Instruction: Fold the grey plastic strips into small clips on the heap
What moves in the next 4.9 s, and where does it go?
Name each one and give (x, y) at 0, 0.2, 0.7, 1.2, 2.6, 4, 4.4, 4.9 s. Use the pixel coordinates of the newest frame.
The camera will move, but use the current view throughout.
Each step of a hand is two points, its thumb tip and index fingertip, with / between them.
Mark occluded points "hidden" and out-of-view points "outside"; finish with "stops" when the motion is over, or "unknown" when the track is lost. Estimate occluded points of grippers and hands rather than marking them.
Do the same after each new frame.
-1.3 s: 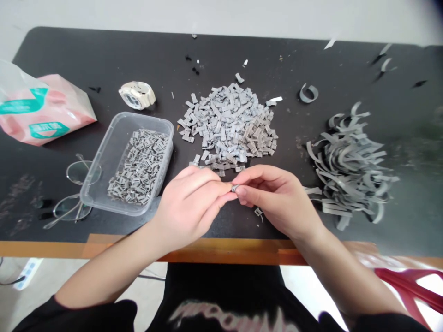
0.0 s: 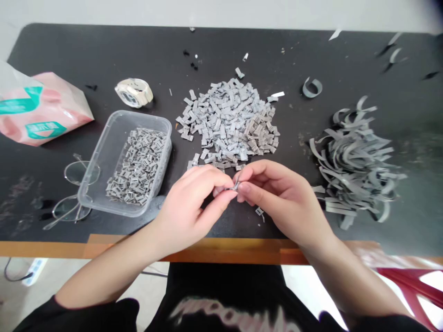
left hand: (228, 189)/(231, 197) (229, 190)/(228, 200) (231, 187)/(224, 192) (230, 188)/(227, 197) (252, 222)/(265, 213) (226, 174)/(225, 179) (222, 172)/(220, 173) (228, 178)/(228, 176)
right hand: (233, 188)/(237, 182) (233, 187)/(232, 184) (232, 188)/(230, 183) (234, 190)/(228, 186) (316, 183)/(301, 177) (221, 179)/(230, 188) (223, 167)/(227, 183) (221, 181)/(229, 189)

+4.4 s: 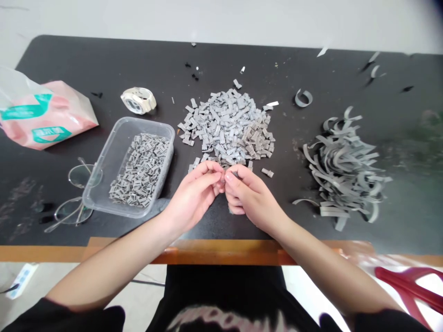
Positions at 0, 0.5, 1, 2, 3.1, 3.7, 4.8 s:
small grey buckle: (219, 175) (222, 174) (226, 174) (231, 177) (227, 174) (228, 174) (225, 168)
left hand: (223, 174)/(221, 175) (229, 179)/(229, 177) (230, 174)/(228, 180) (228, 173)/(234, 173) (225, 181)/(227, 177) (229, 179)/(227, 174) (227, 170)/(227, 169)
right hand: (225, 169)/(228, 184) (223, 182)/(230, 190) (228, 173)/(230, 184) (234, 179)/(238, 176) (233, 174)/(228, 172) (246, 163)/(240, 163) (233, 184)/(232, 168)

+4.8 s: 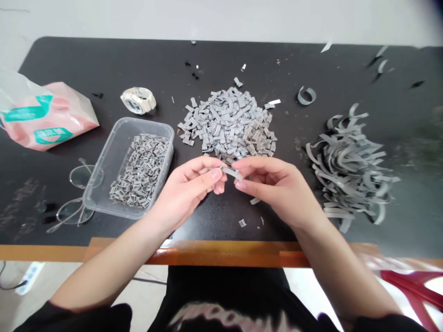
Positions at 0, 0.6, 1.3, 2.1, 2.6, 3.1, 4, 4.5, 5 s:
grey strip: (232, 172) (225, 184) (231, 192) (228, 181) (229, 178) (235, 180) (234, 185) stops
grey strip: (255, 200) (262, 212) (246, 218) (267, 223) (265, 221) (263, 220) (271, 218) (261, 222) (263, 221)
small grey buckle: (224, 169) (234, 185) (233, 185) (232, 184) (233, 183) (234, 184) (229, 186) (230, 185) hidden
left hand: (226, 171)/(226, 170) (237, 189)/(238, 186) (239, 201)/(243, 196) (230, 187)/(236, 188) (227, 184)/(224, 194) (230, 189)/(238, 176) (227, 186)/(221, 200) (226, 182)/(220, 196) (225, 189)/(229, 195)
right hand: (233, 186)/(232, 169) (230, 194)/(239, 186) (235, 187)/(235, 184) (240, 188)/(240, 184) (238, 185)/(241, 183) (231, 185)/(234, 189) (243, 179)/(243, 178) (234, 183)/(235, 187) (229, 193)/(235, 183)

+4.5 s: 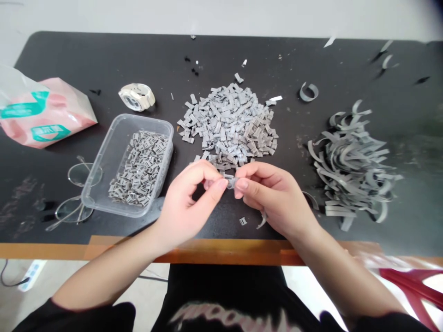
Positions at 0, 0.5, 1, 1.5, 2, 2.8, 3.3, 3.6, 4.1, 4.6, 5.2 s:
grey strip: (230, 182) (234, 183) (232, 183) (231, 184) (233, 196) (236, 193) (236, 185) (235, 183) (235, 182) (231, 185) (236, 178)
grey strip: (262, 220) (264, 219) (264, 218) (258, 214) (267, 222) (265, 226) (265, 219) (255, 220) (255, 218) (268, 217) (265, 207)
left hand: (227, 180)/(220, 194) (225, 187)/(229, 192) (226, 188)/(230, 193) (230, 185)/(229, 193) (232, 198)/(235, 212) (234, 194)/(232, 205) (237, 192)/(232, 191) (234, 189)/(232, 196) (232, 187)/(229, 198) (228, 186)/(225, 197) (230, 183)/(230, 191)
right hand: (234, 181)/(236, 184) (230, 190)/(236, 181) (229, 188)/(231, 179) (229, 183)/(230, 181) (241, 176)/(236, 177) (237, 192)/(241, 202) (236, 178)/(245, 193) (236, 178)/(243, 193) (234, 174)/(239, 186) (230, 193)/(235, 186) (235, 182)/(240, 171)

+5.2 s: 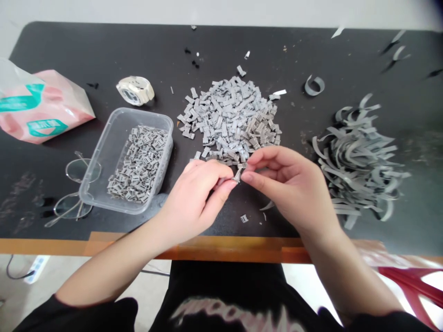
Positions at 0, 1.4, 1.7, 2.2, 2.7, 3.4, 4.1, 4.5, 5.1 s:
grey strip: (268, 206) (265, 211) (268, 207) (266, 185) (252, 163) (243, 176) (239, 178) (234, 180) (251, 196)
small grey buckle: (244, 219) (244, 219) (244, 219) (244, 207) (245, 193) (239, 184) (236, 178) (236, 180) (236, 188)
left hand: (232, 180)/(231, 188) (233, 181)/(223, 191) (236, 182)/(231, 186) (247, 225)/(252, 220) (243, 196)/(238, 195) (239, 184)/(236, 185) (236, 184)/(234, 183) (238, 186)/(232, 185) (241, 194)/(235, 196)
right hand: (238, 179)/(242, 168) (236, 181)/(233, 182) (237, 181)/(239, 179) (259, 147)/(263, 144) (255, 166)/(256, 143) (243, 186)/(249, 174) (234, 182)/(245, 178) (241, 177)/(244, 164) (248, 195)/(245, 193)

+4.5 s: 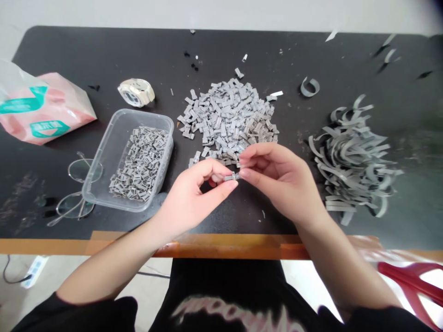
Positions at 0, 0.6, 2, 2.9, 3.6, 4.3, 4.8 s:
grey strip: (233, 176) (249, 191) (234, 181) (233, 181) (231, 177) (235, 176) (238, 179)
left hand: (237, 182)/(231, 181) (240, 189)/(234, 191) (241, 188)/(236, 191) (239, 186)/(239, 190) (239, 186)/(237, 184) (233, 178)/(236, 183) (237, 180)/(228, 191)
right hand: (240, 173)/(242, 160) (247, 189)/(244, 188) (236, 187)/(244, 192) (240, 183)/(243, 193) (237, 182)/(237, 179) (238, 177)/(234, 175) (234, 184)/(230, 184)

